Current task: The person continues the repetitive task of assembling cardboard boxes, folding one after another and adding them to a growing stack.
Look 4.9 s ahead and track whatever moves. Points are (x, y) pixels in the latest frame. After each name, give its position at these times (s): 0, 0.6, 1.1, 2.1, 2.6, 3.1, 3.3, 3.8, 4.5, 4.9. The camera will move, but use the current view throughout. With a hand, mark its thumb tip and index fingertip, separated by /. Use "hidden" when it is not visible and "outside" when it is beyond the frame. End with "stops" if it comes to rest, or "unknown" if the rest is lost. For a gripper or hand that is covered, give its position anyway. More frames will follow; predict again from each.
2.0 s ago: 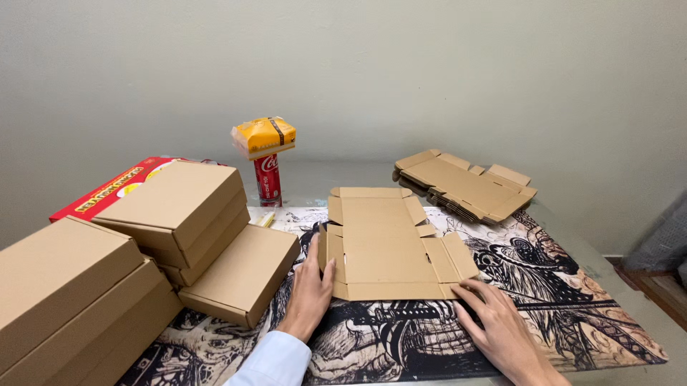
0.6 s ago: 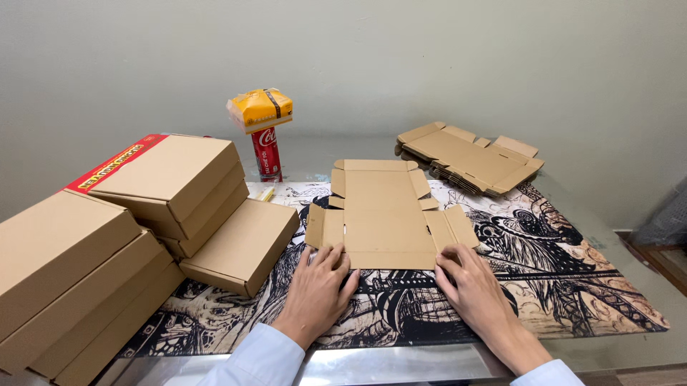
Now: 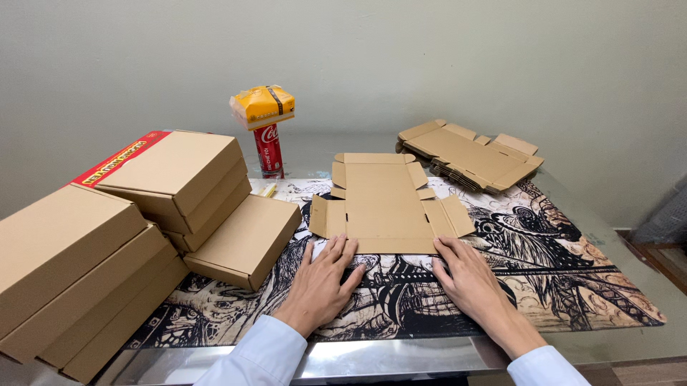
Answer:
flat unfolded cardboard box blank: (383, 199) (385, 200) (378, 178) (375, 170) (374, 171) (372, 173) (373, 171) (375, 174) (374, 174) (373, 179)
left hand: (365, 274)/(357, 245) (370, 275)/(357, 246) (362, 229)/(361, 232) (375, 229)/(377, 219) (372, 235)/(379, 219) (377, 228)/(377, 220) (377, 233)/(378, 222) (380, 229)/(379, 223) (377, 230)/(375, 228) (389, 231)/(388, 227)
right hand: (436, 267)/(435, 247) (433, 263)/(443, 263) (423, 231)/(426, 215) (417, 217)/(417, 208) (413, 221)/(411, 209) (404, 222)/(400, 209) (402, 225)/(400, 210) (397, 234)/(392, 214) (392, 229)/(385, 214) (436, 214)/(437, 200)

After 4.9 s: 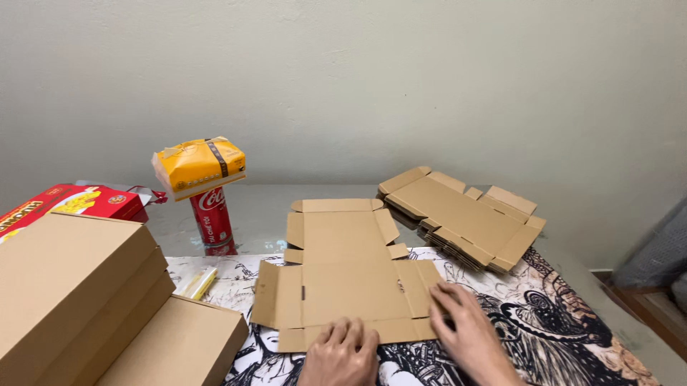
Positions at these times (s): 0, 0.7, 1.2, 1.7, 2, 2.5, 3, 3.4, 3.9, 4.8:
left hand: (370, 349)/(368, 341) (401, 374)/(397, 339) (400, 374)/(400, 337) (350, 333)/(341, 308) (337, 328)/(316, 287) stops
right hand: (430, 315)/(430, 290) (422, 301)/(417, 272) (422, 291)/(411, 266) (429, 288)/(422, 266) (430, 288)/(421, 267) (429, 286)/(421, 266) (431, 287)/(422, 265) (432, 307)/(426, 265) (432, 303)/(424, 265) (433, 285)/(425, 266)

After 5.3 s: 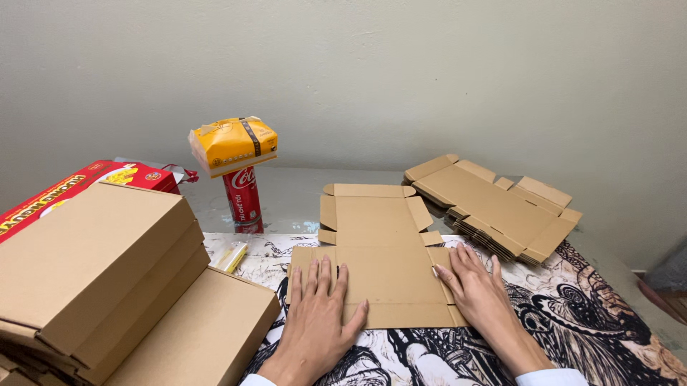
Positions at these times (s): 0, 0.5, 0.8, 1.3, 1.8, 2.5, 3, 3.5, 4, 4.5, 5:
right hand: (438, 275)/(452, 253) (443, 269)/(449, 255) (429, 274)/(430, 255) (427, 275)/(427, 253) (433, 273)/(429, 253) (434, 278)/(433, 266) (438, 286)/(431, 265) (443, 281)/(432, 264) (442, 283)/(432, 257) (443, 281)/(436, 264) (444, 280)/(440, 266)

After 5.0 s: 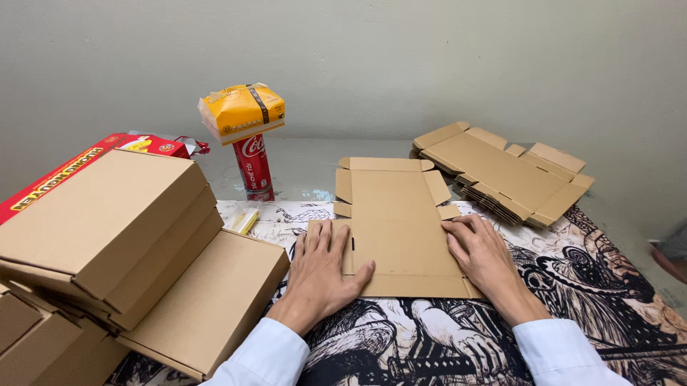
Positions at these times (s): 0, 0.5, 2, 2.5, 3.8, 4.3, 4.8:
left hand: (373, 267)/(347, 231) (381, 269)/(349, 229) (367, 263)/(346, 233) (364, 268)/(327, 235) (342, 289)/(334, 262) (347, 287)/(333, 265) (335, 279)/(348, 256)

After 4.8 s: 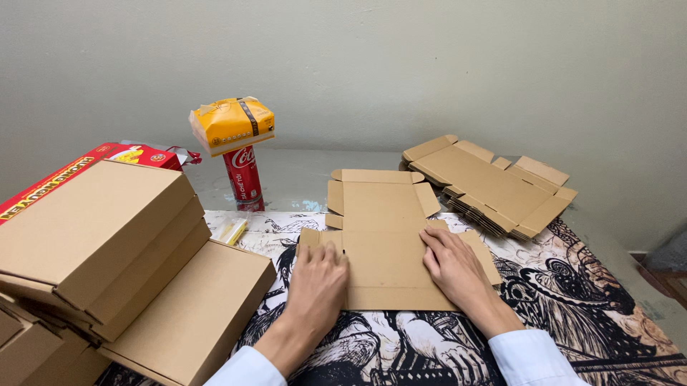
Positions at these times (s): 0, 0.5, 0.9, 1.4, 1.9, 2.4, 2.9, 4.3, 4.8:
left hand: (322, 290)/(336, 267) (362, 255)/(368, 238) (363, 261)/(366, 239) (358, 263)/(367, 245) (358, 263)/(370, 245) (359, 264)/(370, 242) (363, 261)/(361, 239) (368, 259)/(355, 232) (365, 258)/(356, 237)
right hand: (428, 256)/(423, 239) (427, 256)/(420, 241) (420, 249)/(420, 248) (406, 253)/(406, 245) (393, 255)/(393, 246) (384, 263)/(374, 243) (396, 254)/(396, 238) (414, 249)/(416, 233) (397, 251)/(403, 241)

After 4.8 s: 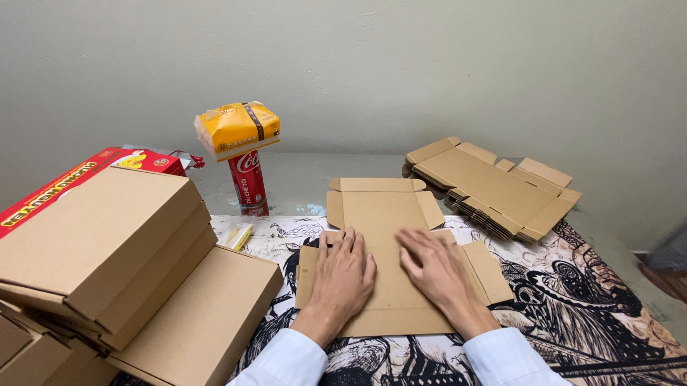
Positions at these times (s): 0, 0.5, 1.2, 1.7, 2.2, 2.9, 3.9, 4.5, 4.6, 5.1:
right hand: (403, 254)/(408, 244) (416, 252)/(419, 231) (413, 248)/(414, 218) (406, 249)/(407, 227) (406, 249)/(406, 233) (407, 248)/(404, 235) (402, 244)/(404, 225) (406, 244)/(403, 234) (405, 246)/(404, 242) (404, 245)/(406, 246)

